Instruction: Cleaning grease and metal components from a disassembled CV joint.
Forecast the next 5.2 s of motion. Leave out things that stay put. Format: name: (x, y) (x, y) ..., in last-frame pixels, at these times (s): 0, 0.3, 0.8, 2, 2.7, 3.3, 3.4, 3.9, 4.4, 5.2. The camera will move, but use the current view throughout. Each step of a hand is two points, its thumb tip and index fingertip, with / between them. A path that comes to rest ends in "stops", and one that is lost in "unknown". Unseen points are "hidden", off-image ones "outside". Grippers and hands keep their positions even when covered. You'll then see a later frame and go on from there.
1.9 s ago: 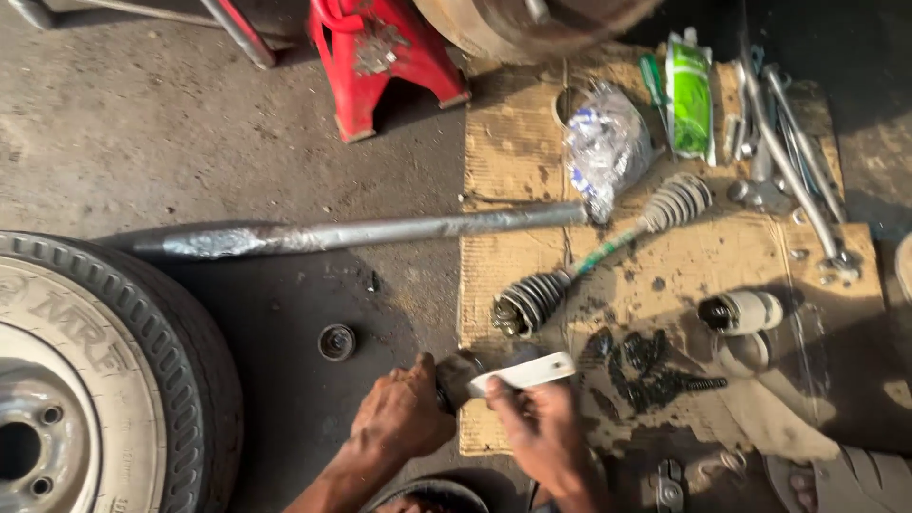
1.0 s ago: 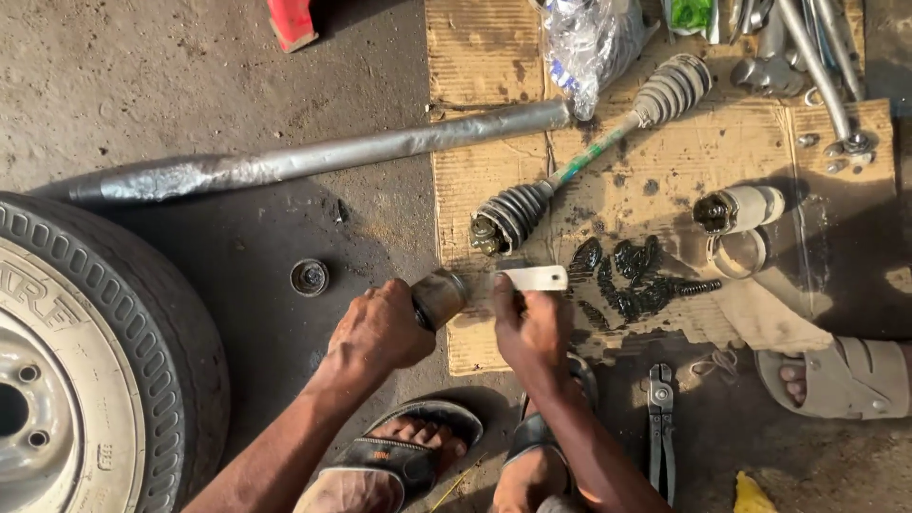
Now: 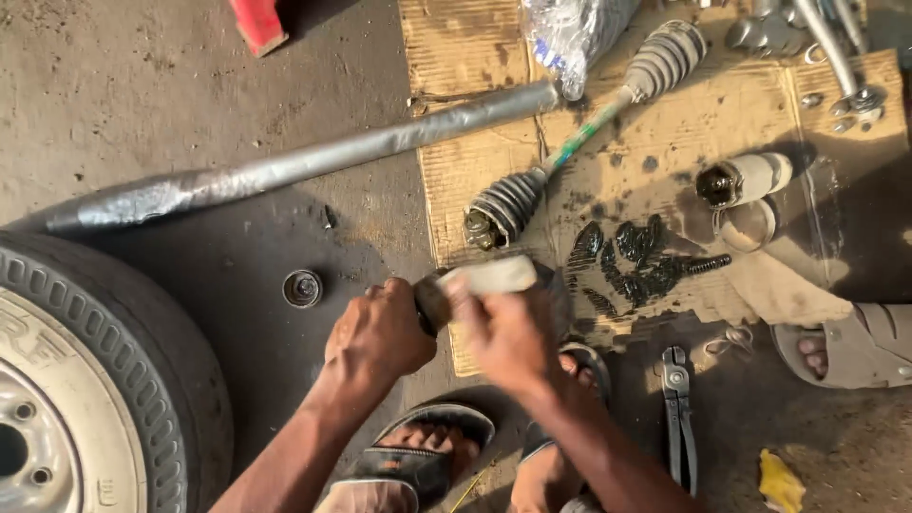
cylindrical metal CV joint housing: (432, 301) (434, 270) (440, 277) (441, 288) (445, 297) (441, 297) (438, 290) (436, 294) (441, 297) (436, 288)
white hacksaw blade piece: (489, 278) (493, 246) (505, 258) (498, 259) (506, 277) (507, 272) (483, 288) (504, 273) stops
left hand: (417, 314)/(403, 300) (419, 309)/(399, 288) (408, 309)/(399, 293) (399, 328)/(399, 283) (425, 330)/(407, 292) (419, 318)/(405, 292) (419, 318)/(405, 291) (411, 325)/(403, 288) (406, 315)/(406, 284) (405, 321)/(401, 281)
right hand: (461, 266)/(458, 268) (466, 266)/(474, 282) (471, 274)/(475, 274) (469, 284)/(480, 306) (468, 288)/(473, 307) (470, 298)/(484, 326) (462, 300)/(474, 316) (465, 297)/(479, 320) (471, 301)/(469, 309) (466, 291)/(473, 305)

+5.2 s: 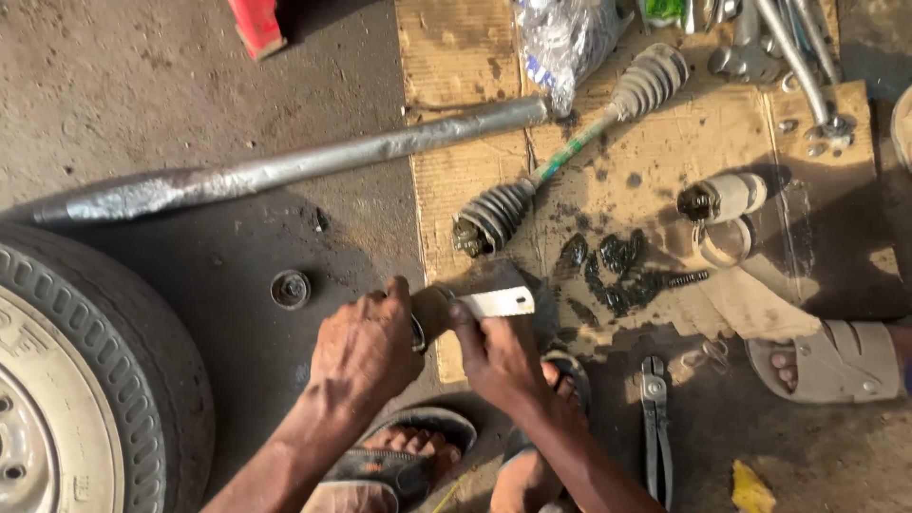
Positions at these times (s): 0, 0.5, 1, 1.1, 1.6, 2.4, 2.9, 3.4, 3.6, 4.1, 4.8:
white hacksaw blade piece: (492, 304) (503, 315) (498, 332) (500, 313) (495, 326) (485, 331) (496, 311) (502, 306) (500, 307) (473, 319) (505, 303)
left hand: (400, 346)/(396, 307) (402, 343)/(399, 309) (401, 346)/(402, 308) (399, 347)/(403, 307) (394, 336)/(402, 302) (400, 351)/(402, 302) (396, 352)/(399, 304) (400, 346)/(399, 302) (398, 343)/(399, 303) (400, 344)/(392, 317) (436, 372)/(395, 336)
right hand: (459, 317)/(465, 330) (465, 322)/(462, 349) (470, 324)/(461, 328) (467, 323)/(477, 355) (463, 318)/(465, 314) (464, 320)/(453, 328) (463, 315)/(464, 343) (463, 309)/(458, 333) (464, 307)/(468, 351) (445, 333)/(455, 335) (469, 327)/(475, 322)

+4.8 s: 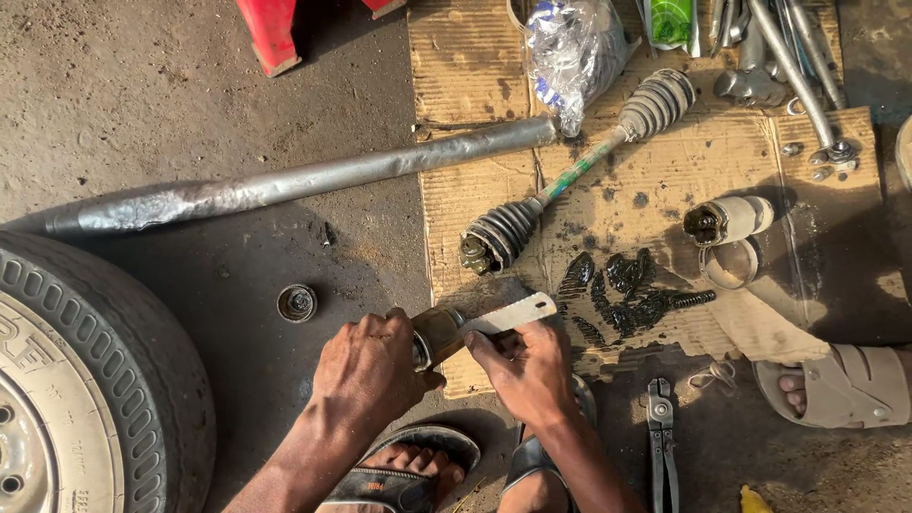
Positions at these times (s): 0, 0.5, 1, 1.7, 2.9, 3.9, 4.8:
white hacksaw blade piece: (509, 316) (505, 316) (508, 318) (494, 333) (498, 330) (498, 313) (514, 309)
left hand: (439, 384)/(398, 347) (437, 381)/(398, 344) (433, 374)/(400, 344) (435, 370)/(400, 348) (423, 373)/(406, 345) (413, 355)/(409, 330) (406, 362)/(409, 325)
right hand: (473, 340)/(478, 335) (472, 324)/(480, 339) (478, 324)/(480, 336) (468, 343)/(469, 340) (477, 333)/(479, 343) (470, 333)/(468, 330) (486, 326)/(489, 332)

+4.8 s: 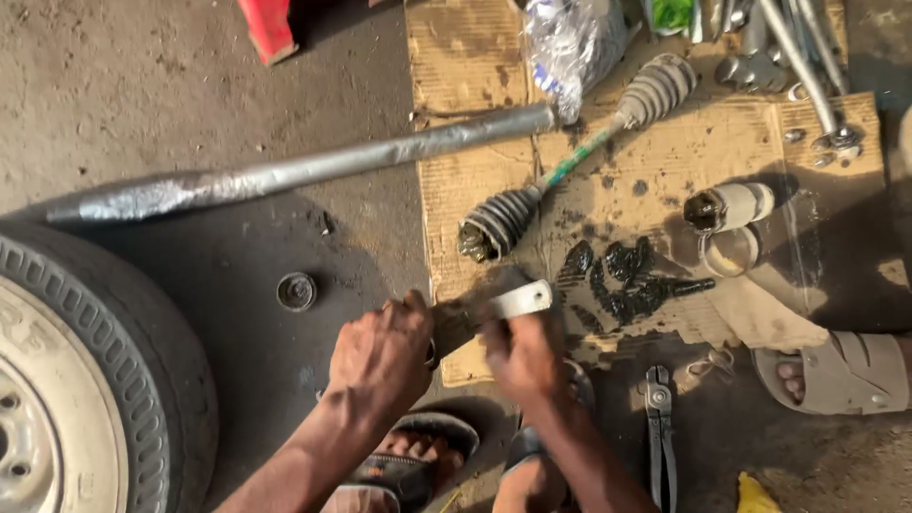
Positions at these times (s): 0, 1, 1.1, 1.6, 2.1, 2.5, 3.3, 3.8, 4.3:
white hacksaw blade piece: (512, 302) (518, 316) (542, 312) (493, 344) (546, 312) (514, 306) (493, 349) (530, 321) (508, 313)
right hand: (483, 319)/(486, 325) (490, 322)/(494, 333) (498, 322)/(508, 323) (463, 344)/(472, 349) (499, 322)/(503, 332) (482, 325)/(492, 326) (472, 337)/(474, 333) (492, 328)/(496, 335) (474, 332)/(490, 360)

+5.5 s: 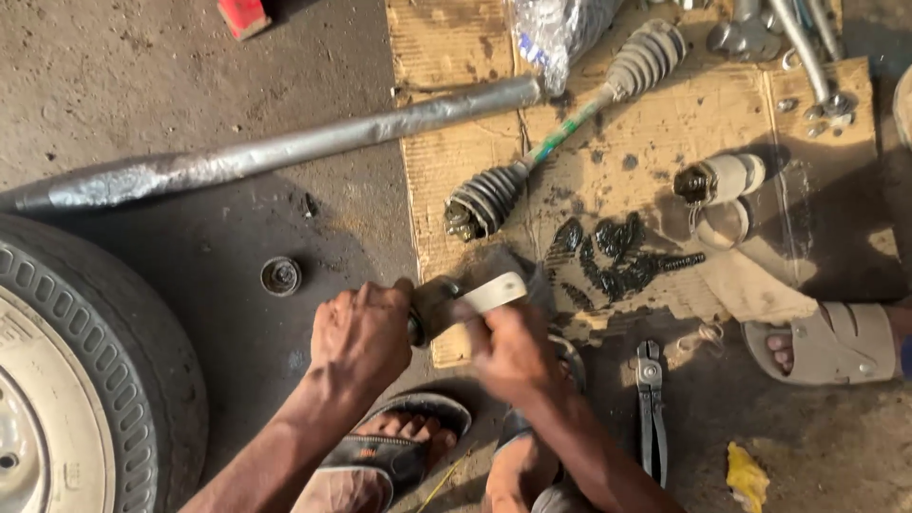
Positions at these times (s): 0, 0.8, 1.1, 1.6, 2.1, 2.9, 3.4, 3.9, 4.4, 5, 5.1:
cylindrical metal CV joint housing: (433, 306) (441, 305) (437, 314) (432, 312) (430, 312) (430, 294) (426, 258) (422, 260) (413, 279) (398, 248) (409, 259)
white hacksaw blade piece: (484, 298) (504, 282) (465, 318) (479, 297) (482, 277) (483, 288) (513, 251) (473, 282) (549, 236) (448, 263) (560, 211)
left hand: (394, 328)/(400, 313) (395, 322)/(398, 313) (389, 328)/(392, 305) (386, 322)/(387, 300) (394, 326)/(397, 303) (382, 317)/(392, 270) (366, 302)/(373, 254) (373, 310)/(372, 272) (364, 313)/(356, 271) (363, 298)/(347, 269) (362, 295)/(346, 267)
right hand: (463, 310)/(462, 311) (468, 293)/(467, 310) (446, 307)/(454, 317) (458, 301)/(461, 303) (450, 300)/(453, 300) (451, 293)/(449, 298) (486, 259)/(483, 273) (463, 279)/(461, 283) (461, 260)/(452, 263) (427, 268)/(435, 265) (462, 242)/(462, 250)

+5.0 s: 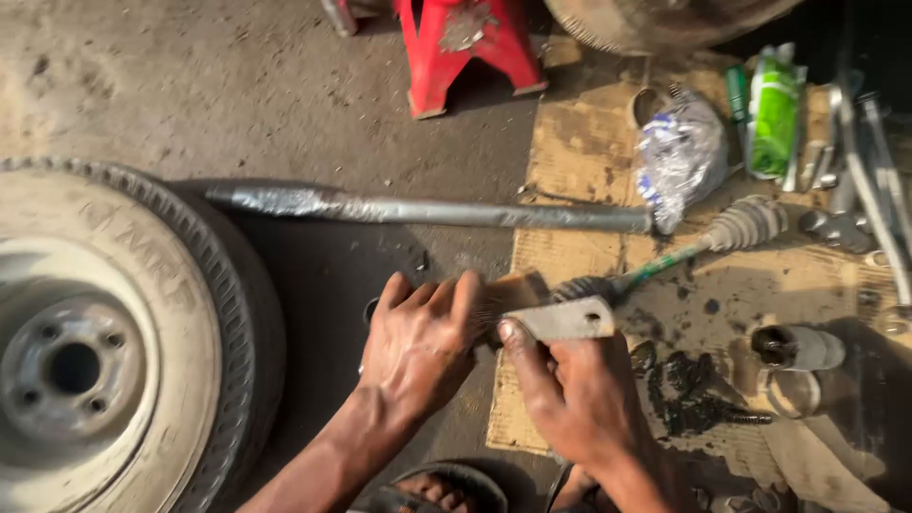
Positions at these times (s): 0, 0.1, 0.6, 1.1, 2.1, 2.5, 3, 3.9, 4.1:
cylindrical metal CV joint housing: (507, 302) (513, 314) (513, 311) (506, 307) (496, 319) (497, 312) (494, 323) (495, 316) (507, 314)
white hacksaw blade piece: (557, 321) (662, 303) (616, 316) (557, 334) (638, 311) (557, 335) (628, 315) (674, 294) (638, 297)
left hand: (461, 338)/(464, 305) (460, 335)/(463, 304) (461, 337)/(463, 301) (471, 342)/(460, 312) (472, 350)/(456, 324) (468, 344)/(457, 317) (447, 350)/(448, 313) (444, 347)/(452, 312) (452, 345)/(459, 308)
right hand: (543, 316)/(539, 323) (573, 307)/(562, 320) (557, 330)/(542, 324) (540, 340)/(525, 334) (548, 324)/(529, 324) (531, 331)/(518, 339) (536, 327)/(530, 321) (576, 302)/(562, 323) (566, 306)/(550, 319)

